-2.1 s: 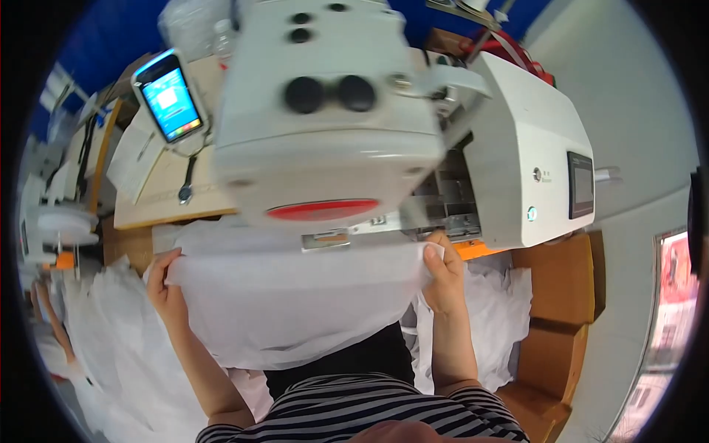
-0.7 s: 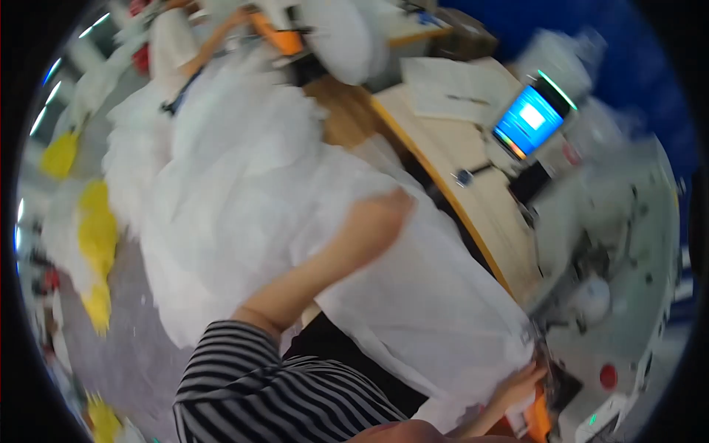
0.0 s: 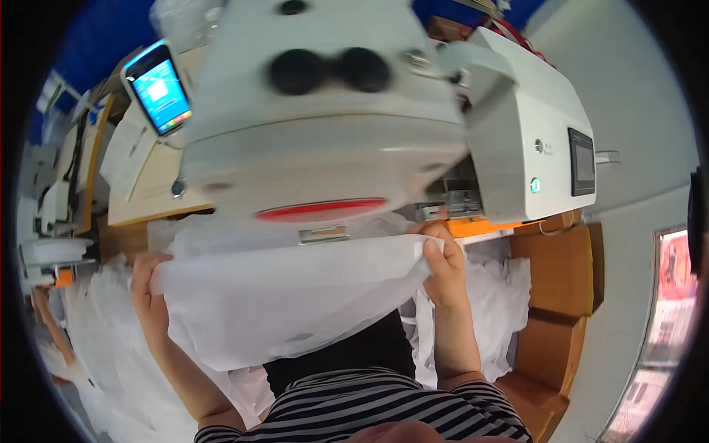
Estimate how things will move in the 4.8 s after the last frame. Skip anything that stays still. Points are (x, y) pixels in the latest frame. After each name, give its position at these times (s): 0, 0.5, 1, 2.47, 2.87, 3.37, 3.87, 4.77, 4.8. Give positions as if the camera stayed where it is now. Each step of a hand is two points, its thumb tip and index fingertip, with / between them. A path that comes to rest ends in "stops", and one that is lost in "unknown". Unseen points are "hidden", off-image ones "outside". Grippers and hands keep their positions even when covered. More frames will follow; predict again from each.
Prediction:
white translucent fabric bag: (288, 293) (318, 288) (279, 266) (336, 261) (439, 295) (439, 295) (439, 295) hidden hidden
white translucent fabric bag: hidden hidden hidden (96, 372) (188, 311) (194, 294) (204, 289) (181, 304) (177, 304)
left hand: (160, 275)/(167, 259) (218, 247)/(217, 254) (156, 330)/(137, 329) (136, 380)/(140, 385) (332, 331)/(327, 334) (218, 313)/(215, 299) (268, 287)/(269, 277) (253, 284)/(247, 287) (248, 282)/(242, 285)
right hand: (424, 243)/(417, 241) (460, 224)/(470, 219) (476, 221)/(480, 212) (267, 238)/(282, 214) (269, 319)/(253, 313) (242, 310)/(227, 302) (309, 282)/(312, 282) (396, 203)/(387, 197) (389, 202)/(385, 194)

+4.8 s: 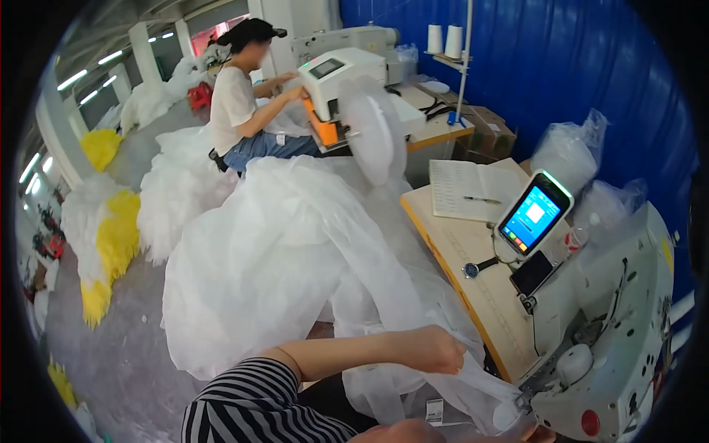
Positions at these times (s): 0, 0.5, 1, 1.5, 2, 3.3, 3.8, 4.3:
white translucent fabric bag: (388, 301) (444, 350) (474, 424) (433, 387) (415, 357) (481, 415) (420, 371) (416, 362)
left hand: (452, 370)/(446, 365) (414, 285)/(431, 279) (468, 365)/(481, 370) (495, 358)/(504, 356) (443, 337)/(447, 334) (487, 363)/(487, 364) (479, 343)/(487, 340) (444, 327)/(449, 323)
right hand: (542, 424)/(540, 418) (519, 418)/(540, 412) outside outside outside outside (543, 433)/(543, 440) (523, 433)/(531, 429)

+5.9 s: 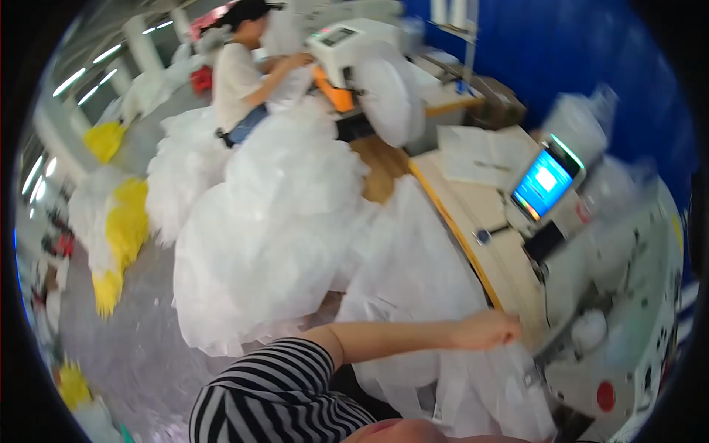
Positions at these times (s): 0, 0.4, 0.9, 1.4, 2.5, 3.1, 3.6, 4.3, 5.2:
white translucent fabric bag: (438, 321) (431, 299) (430, 325) (481, 419) outside outside hidden hidden hidden
white translucent fabric bag: hidden (287, 173) (278, 196) (374, 265) (455, 312) (438, 324) (397, 294) (461, 350) (437, 328)
left hand: (501, 339)/(507, 337) (225, 154)/(223, 147) (278, 263)/(284, 255) (433, 391)/(448, 393) (417, 390)/(433, 368) (491, 332)/(498, 332) (451, 334)/(444, 330) (436, 264)/(454, 266) (484, 337)/(487, 332)
right hand: (553, 436)/(554, 442) (557, 423)/(561, 434) outside outside (447, 431)/(449, 408) (526, 394)/(529, 390) (555, 404)/(558, 408) (524, 406)/(539, 403) (543, 425)/(550, 437)

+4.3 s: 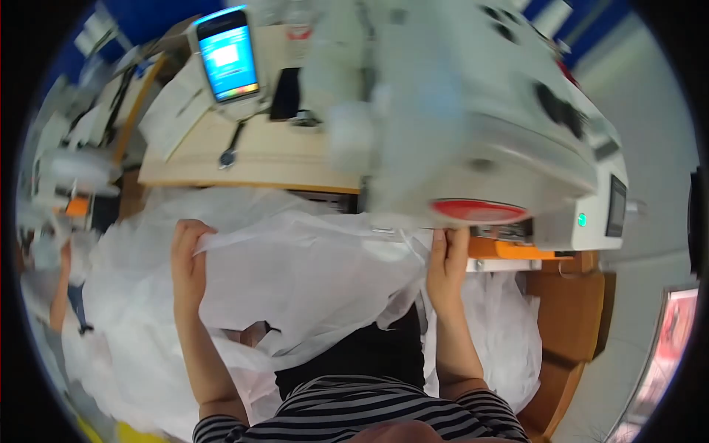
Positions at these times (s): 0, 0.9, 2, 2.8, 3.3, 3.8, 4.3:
white translucent fabric bag: (299, 277) (278, 272) (276, 286) (332, 284) (302, 276) (323, 273) (359, 286)
left hand: (203, 244)/(214, 227) (308, 240)/(306, 234) (241, 236)/(222, 224) (286, 221)/(290, 220) unknown
right hand: (434, 237)/(446, 218) (478, 229)/(502, 225) (446, 226)/(464, 209) (510, 239)/(517, 238) (467, 227)/(482, 220) (458, 231)/(465, 217) (459, 261)/(474, 244)

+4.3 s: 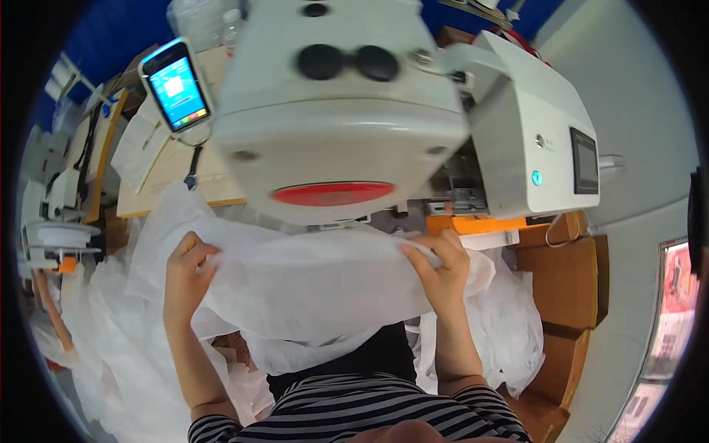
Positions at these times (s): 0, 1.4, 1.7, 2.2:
white translucent fabric bag: (310, 288) (266, 261) (292, 250) (262, 272)
white translucent fabric bag: hidden (111, 336) (106, 318) (105, 362)
left hand: (216, 264)/(212, 255) (90, 356)/(82, 350) (148, 321)/(142, 314) (126, 371)/(113, 377)
right hand: (409, 250)/(421, 230) (488, 207)/(487, 209) (492, 218)/(497, 221) (322, 277)/(324, 263)

